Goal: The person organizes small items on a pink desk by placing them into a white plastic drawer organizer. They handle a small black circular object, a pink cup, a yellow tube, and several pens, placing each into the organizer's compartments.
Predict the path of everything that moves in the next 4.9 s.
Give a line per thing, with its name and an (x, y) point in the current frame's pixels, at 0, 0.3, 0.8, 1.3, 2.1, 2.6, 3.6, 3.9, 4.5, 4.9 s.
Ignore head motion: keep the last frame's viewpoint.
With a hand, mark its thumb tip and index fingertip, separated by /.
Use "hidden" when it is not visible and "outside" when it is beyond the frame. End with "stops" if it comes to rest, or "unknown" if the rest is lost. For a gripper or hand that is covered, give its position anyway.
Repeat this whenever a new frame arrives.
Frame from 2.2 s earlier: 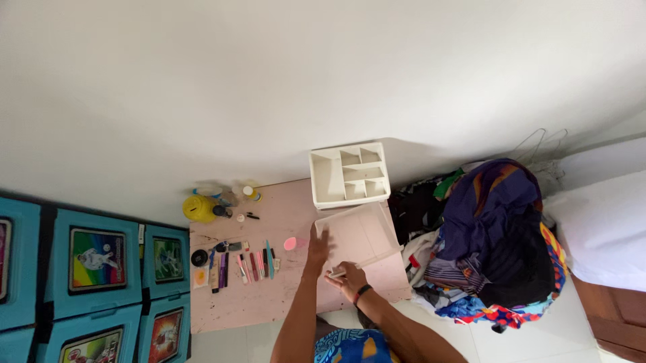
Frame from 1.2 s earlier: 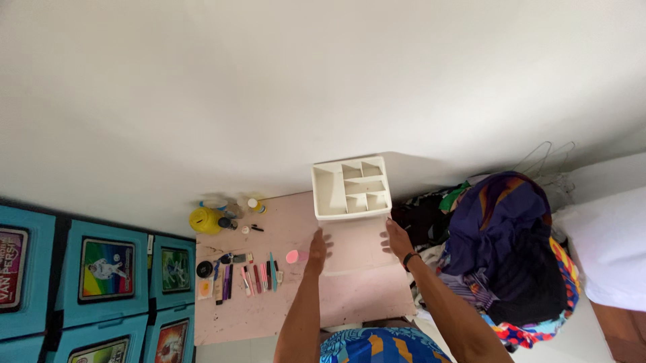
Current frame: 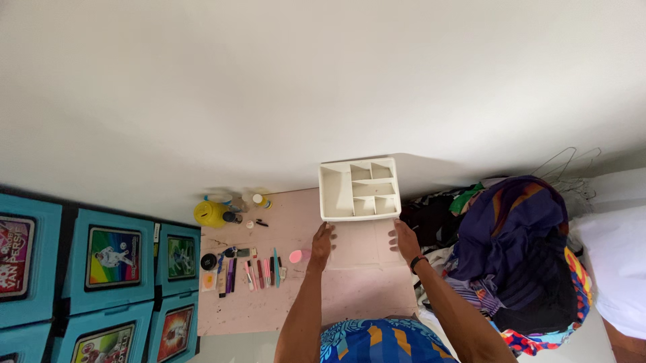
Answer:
left hand: (329, 225)/(329, 221) (329, 223)/(331, 221) (330, 227)/(332, 229) (330, 226)/(332, 227) (321, 218)/(326, 218) (321, 219)/(326, 232) (317, 216)/(327, 234) (321, 215)/(328, 224) (328, 249)/(332, 250) (295, 300)/(299, 289)
right hand: (397, 221)/(394, 221) (395, 221)/(392, 222) (402, 222)/(395, 221) (399, 222)/(395, 223) (400, 216)/(391, 218) (405, 211)/(395, 217) (396, 215)/(391, 216) (402, 210)/(394, 217) (398, 244)/(410, 234) (346, 289)/(347, 272)

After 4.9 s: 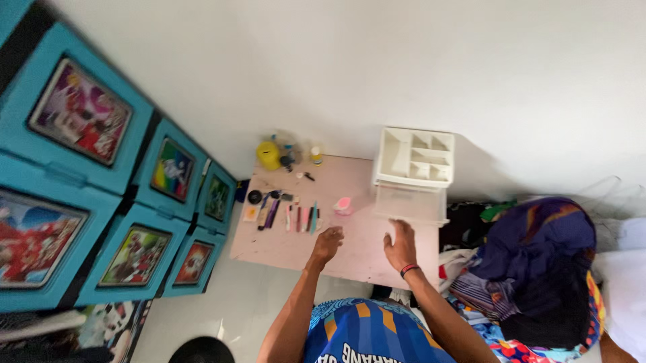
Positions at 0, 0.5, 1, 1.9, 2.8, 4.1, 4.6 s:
small white and orange square case: (250, 213) (250, 213) (250, 213) (250, 213) (252, 210) (263, 202) (324, 202)
left hand: (339, 232)/(344, 225) (287, 269)/(290, 267) (279, 259)/(282, 257) (253, 224)/(253, 225) (254, 217)/(245, 213) (256, 207)/(261, 205) (316, 204)/(323, 203)
right hand: (387, 235)/(391, 219) (315, 263)/(316, 247) (306, 251)/(308, 243) (268, 222)/(270, 220) (265, 219)/(265, 214) (270, 207)/(272, 204) (330, 210)/(332, 205)

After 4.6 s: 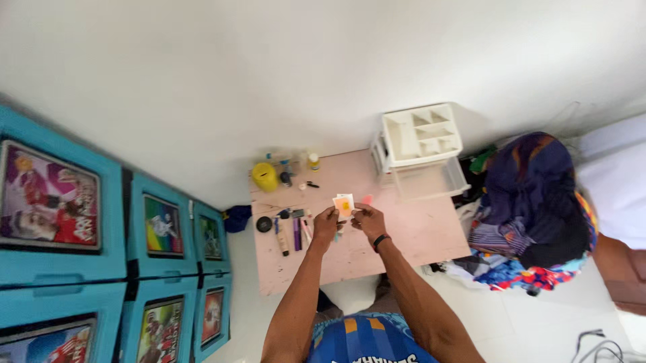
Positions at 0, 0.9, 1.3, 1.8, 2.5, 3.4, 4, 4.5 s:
small white and orange square case: (344, 205) (408, 180) (403, 186) stops
left hand: (338, 209)/(343, 206) (399, 182)/(394, 180) (396, 185)/(397, 181) (392, 186)/(394, 181) (392, 185)/(392, 182) (290, 222)/(292, 217) (267, 247)/(268, 246) (275, 247)/(270, 242)
right hand: (354, 211)/(353, 205) (417, 179)/(417, 175) (410, 187)/(410, 184) (409, 187)/(408, 177) (411, 178)/(412, 175) (315, 213)/(309, 212) (277, 232)/(272, 231) (280, 250)/(280, 239)

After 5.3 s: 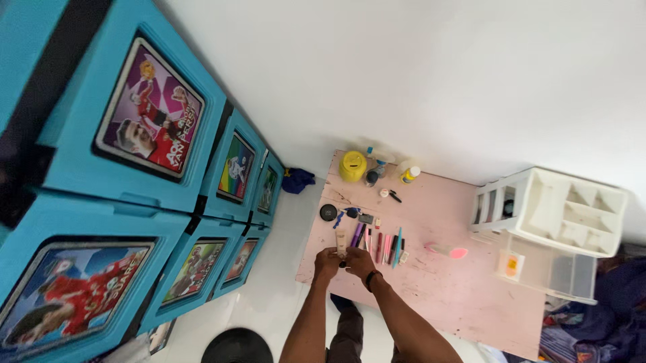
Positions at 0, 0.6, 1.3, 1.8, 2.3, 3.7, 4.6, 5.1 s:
beige tube with black cap: (341, 246) (405, 230) (515, 258) (535, 273) (531, 269) (526, 262) (529, 257) (529, 255)
left hand: (344, 253)/(341, 249) (405, 247)/(405, 238) (511, 270)/(504, 262) (536, 280)/(527, 276) (531, 275)/(517, 267) (529, 272)/(525, 269) (516, 259)/(499, 243) (517, 257)/(499, 238)
right hand: (345, 257)/(344, 249) (409, 250)/(401, 239) (523, 270)/(510, 264) (541, 279)/(527, 274) (539, 275)/(529, 271) (535, 272)/(532, 256) (546, 265)/(547, 250) (545, 266)/(547, 250)

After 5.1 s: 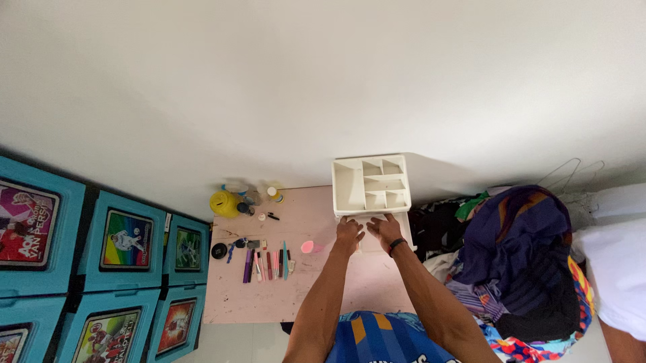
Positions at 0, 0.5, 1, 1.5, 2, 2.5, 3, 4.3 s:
beige tube with black cap: (364, 220) (367, 218) (365, 226) (374, 228) (390, 224) (396, 226) (401, 223) (406, 222)
left hand: (357, 225)/(347, 215) (361, 227)/(351, 214) (363, 228)/(356, 211) (368, 230)/(370, 223) (389, 235)/(393, 231) (392, 231)/(397, 230) (391, 229)/(392, 227) (236, 281)/(238, 274)
right hand: (372, 224)/(380, 209) (376, 224)/(381, 214) (374, 221)/(377, 227) (375, 233)/(382, 238) (391, 238)/(398, 239) (408, 234)/(408, 227) (407, 232)/(408, 223) (265, 260)/(261, 252)

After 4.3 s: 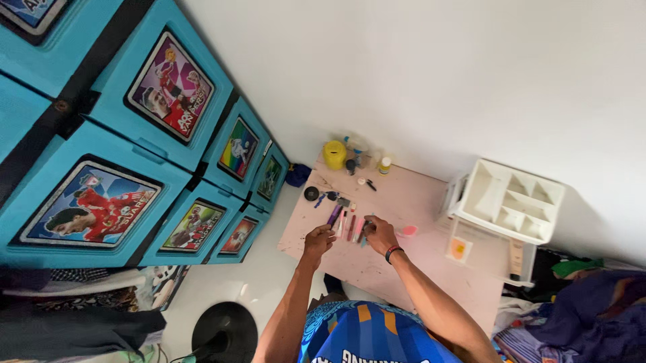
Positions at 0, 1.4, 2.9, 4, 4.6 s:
purple pen-shaped tube: (333, 215) (331, 213) (370, 201) (478, 253) (498, 264)
left hand: (330, 231)/(331, 226) (325, 216)/(329, 215) (366, 213)/(365, 209) (480, 260)/(471, 258) (498, 269)/(489, 267)
right hand: (370, 228)/(366, 218) (332, 212)/(330, 213) (375, 211)/(370, 208) (486, 257)/(477, 254) (511, 272)/(504, 266)

